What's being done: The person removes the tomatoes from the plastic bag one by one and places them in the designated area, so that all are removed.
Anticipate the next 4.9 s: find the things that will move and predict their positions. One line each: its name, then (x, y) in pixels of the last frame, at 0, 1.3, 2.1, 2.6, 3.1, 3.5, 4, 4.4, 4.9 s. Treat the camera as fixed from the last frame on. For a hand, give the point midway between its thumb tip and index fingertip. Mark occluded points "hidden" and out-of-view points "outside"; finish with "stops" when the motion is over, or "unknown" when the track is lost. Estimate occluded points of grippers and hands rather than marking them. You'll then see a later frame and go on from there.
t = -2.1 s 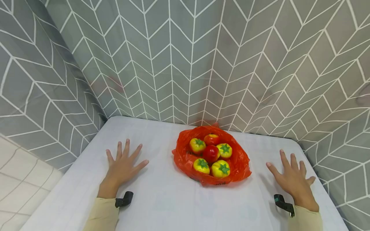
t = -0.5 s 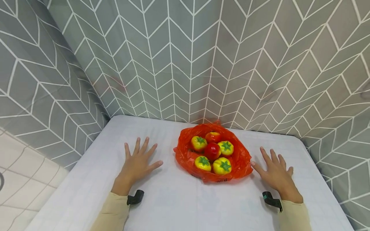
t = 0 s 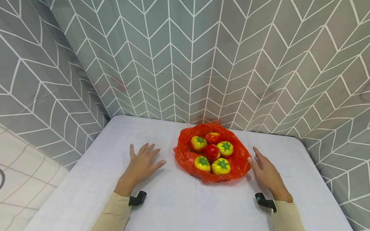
left hand: (160, 157) (171, 157) (183, 152) (194, 148) (201, 153) (204, 158) (202, 163) (201, 165) (199, 167)
right hand: (252, 154) (244, 159) (242, 163) stops

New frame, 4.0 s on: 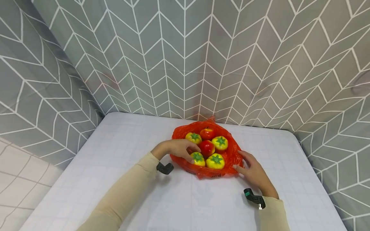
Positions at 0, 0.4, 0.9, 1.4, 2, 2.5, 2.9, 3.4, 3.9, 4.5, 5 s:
yellow-red tomato with green top: (198, 160) (198, 160) (196, 161) (195, 161) (196, 159) (196, 157) (197, 155) (194, 146) (181, 142) (171, 140) (166, 138)
left hand: (197, 159) (196, 161) (194, 163) (194, 163) (196, 160) (197, 157) (198, 155) (194, 147) (181, 142) (170, 139) (165, 137)

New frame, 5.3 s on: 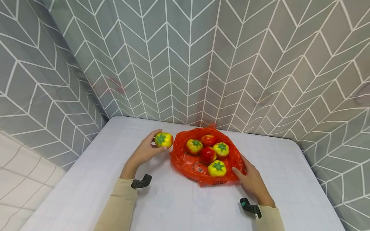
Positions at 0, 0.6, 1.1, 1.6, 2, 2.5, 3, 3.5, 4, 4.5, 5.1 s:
yellow-red tomato with green top: (164, 141) (160, 138) (157, 140) stops
left hand: (163, 140) (157, 138) (155, 138) (154, 140) (154, 141) (152, 140) (151, 140) (152, 140) (153, 141) (153, 140) (147, 135)

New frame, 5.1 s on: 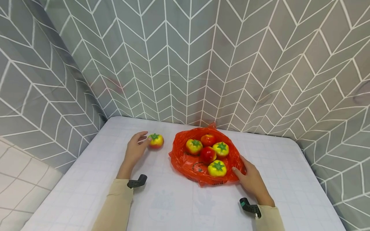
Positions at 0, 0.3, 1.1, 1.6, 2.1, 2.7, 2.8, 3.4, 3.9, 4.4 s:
left hand: (146, 136) (144, 133) (162, 137) (180, 145) (184, 145) (189, 145) (190, 144) (193, 144) stops

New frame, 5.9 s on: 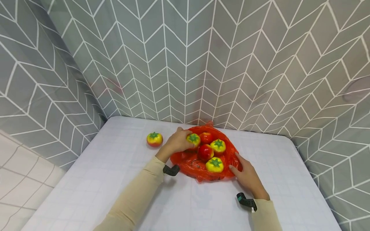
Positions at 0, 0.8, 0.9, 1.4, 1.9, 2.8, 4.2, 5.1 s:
yellow-red tomato with green top: (193, 141) (194, 137) (193, 136) (194, 137) (192, 138) (185, 137) (178, 137) (160, 136)
left hand: (193, 140) (194, 137) (193, 137) (194, 138) (193, 139) (186, 137) (179, 136) (159, 134)

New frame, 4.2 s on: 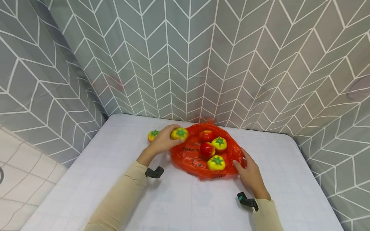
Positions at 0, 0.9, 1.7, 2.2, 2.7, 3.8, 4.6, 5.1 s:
yellow-red tomato with green top: (179, 135) (161, 133) (150, 131) (144, 129) (140, 131) (138, 134) stops
left hand: (180, 134) (161, 132) (149, 129) (143, 128) (138, 129) (136, 132) stops

